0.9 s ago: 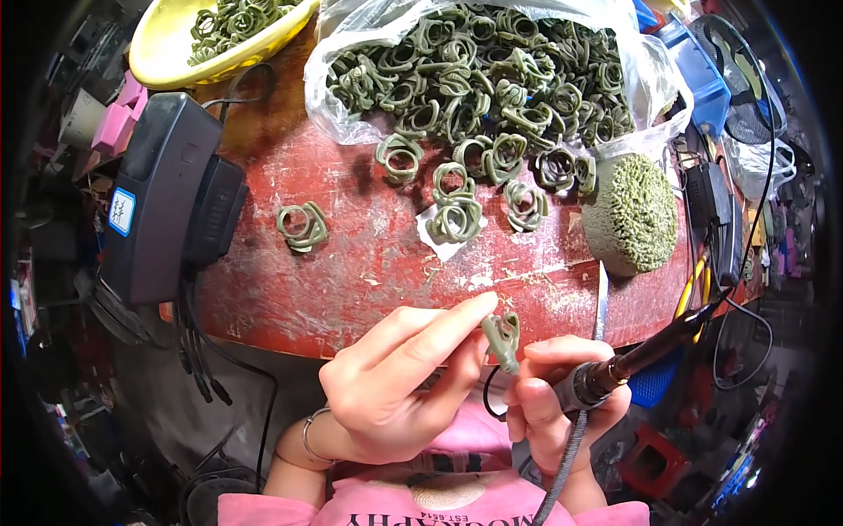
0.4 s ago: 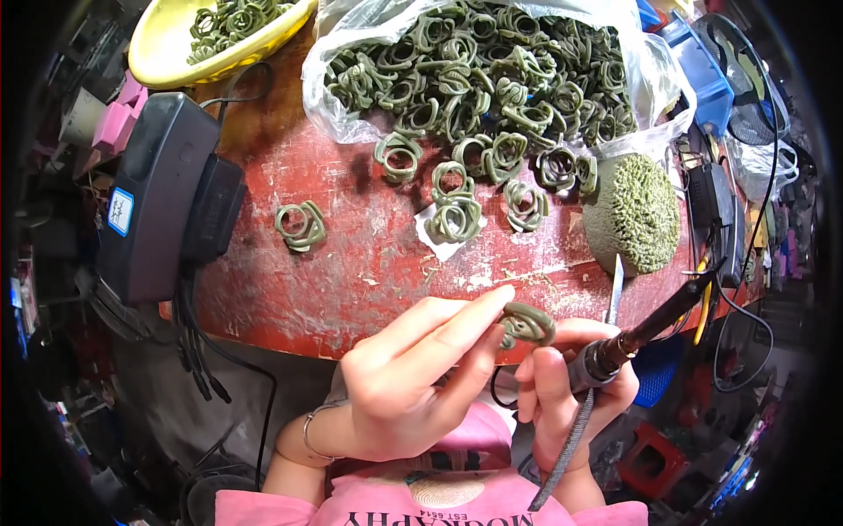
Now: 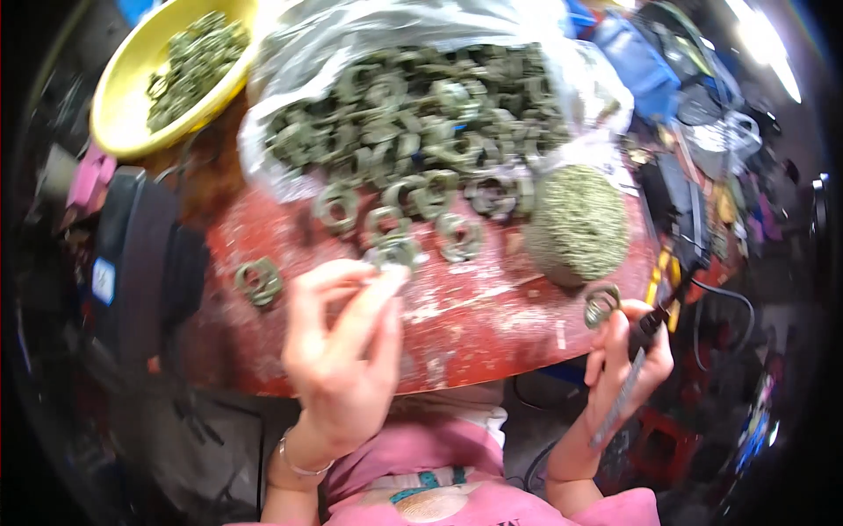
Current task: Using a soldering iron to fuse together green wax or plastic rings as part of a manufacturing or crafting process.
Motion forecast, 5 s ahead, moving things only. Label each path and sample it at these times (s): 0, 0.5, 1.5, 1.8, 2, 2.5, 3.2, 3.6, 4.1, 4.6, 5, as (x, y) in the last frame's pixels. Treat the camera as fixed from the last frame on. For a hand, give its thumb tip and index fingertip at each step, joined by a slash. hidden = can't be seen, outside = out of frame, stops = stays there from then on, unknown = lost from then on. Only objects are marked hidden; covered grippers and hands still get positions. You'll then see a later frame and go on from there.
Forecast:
green wax ring: (602, 305) (620, 272) stops
green wax ring: (393, 254) (387, 291) (446, 371) (445, 375) (451, 376) (454, 384) (462, 380) (473, 380) (494, 361) (502, 368) (480, 375)
black soldering iron: (655, 320) (673, 294) (575, 373) (581, 337) (600, 338) (623, 369) (578, 374) (569, 379) (592, 357) (603, 363) (583, 385)
thin metal knife: (630, 379) (653, 341) (544, 347) (557, 365) (571, 360) (546, 372) (539, 372) (529, 378) (539, 355) (546, 358) (535, 372)
left hand: (381, 303)/(389, 271) (375, 314)/(375, 291) (444, 370)/(444, 326) (446, 363)/(443, 334) (449, 370)/(444, 337) (453, 373)/(446, 342) (446, 368)/(431, 333) (453, 370)/(449, 333) (448, 370)/(447, 331) (455, 383)/(448, 335) (450, 374)/(438, 334)
right hand: (618, 311)/(618, 309) (652, 284)/(653, 272) (485, 397)/(487, 369) (532, 380)/(505, 360) (536, 360)/(524, 328) (569, 385)/(518, 357) (466, 406)/(501, 357) (454, 423)/(499, 366) (490, 392)/(513, 354) (514, 382)/(530, 352) (476, 407)/(504, 371)

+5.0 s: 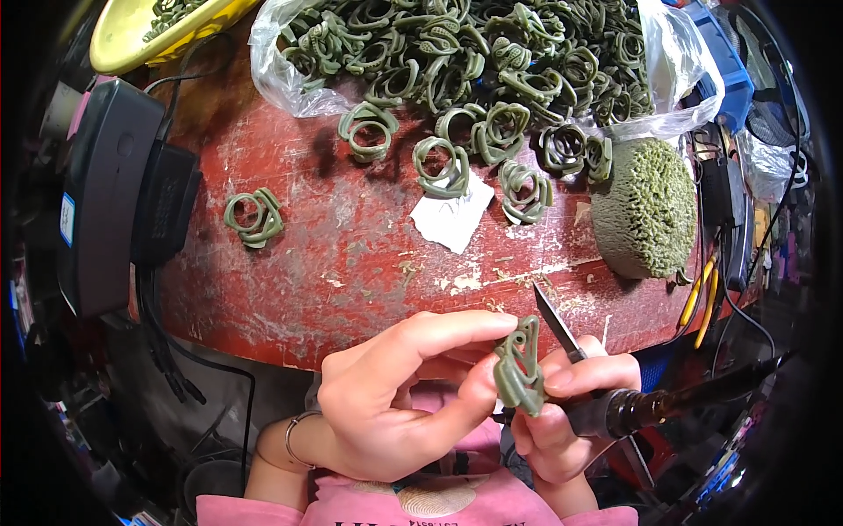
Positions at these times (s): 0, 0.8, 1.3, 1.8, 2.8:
green wax ring: (520, 366) (514, 388) (519, 380) stops
black soldering iron: (645, 409) (710, 349) (678, 340) (676, 331) (671, 343)
thin metal knife: (595, 381) (654, 338) (631, 345) (621, 343) (617, 350)
left hand: (495, 366)/(492, 314) (511, 384)/(530, 353) (493, 375)/(524, 336) (529, 370)/(525, 343) (528, 378)/(525, 340)
right hand: (518, 412)/(557, 373) (674, 328)/(631, 319) (639, 343)/(591, 339) (639, 339)/(591, 346) (627, 351)/(579, 362)

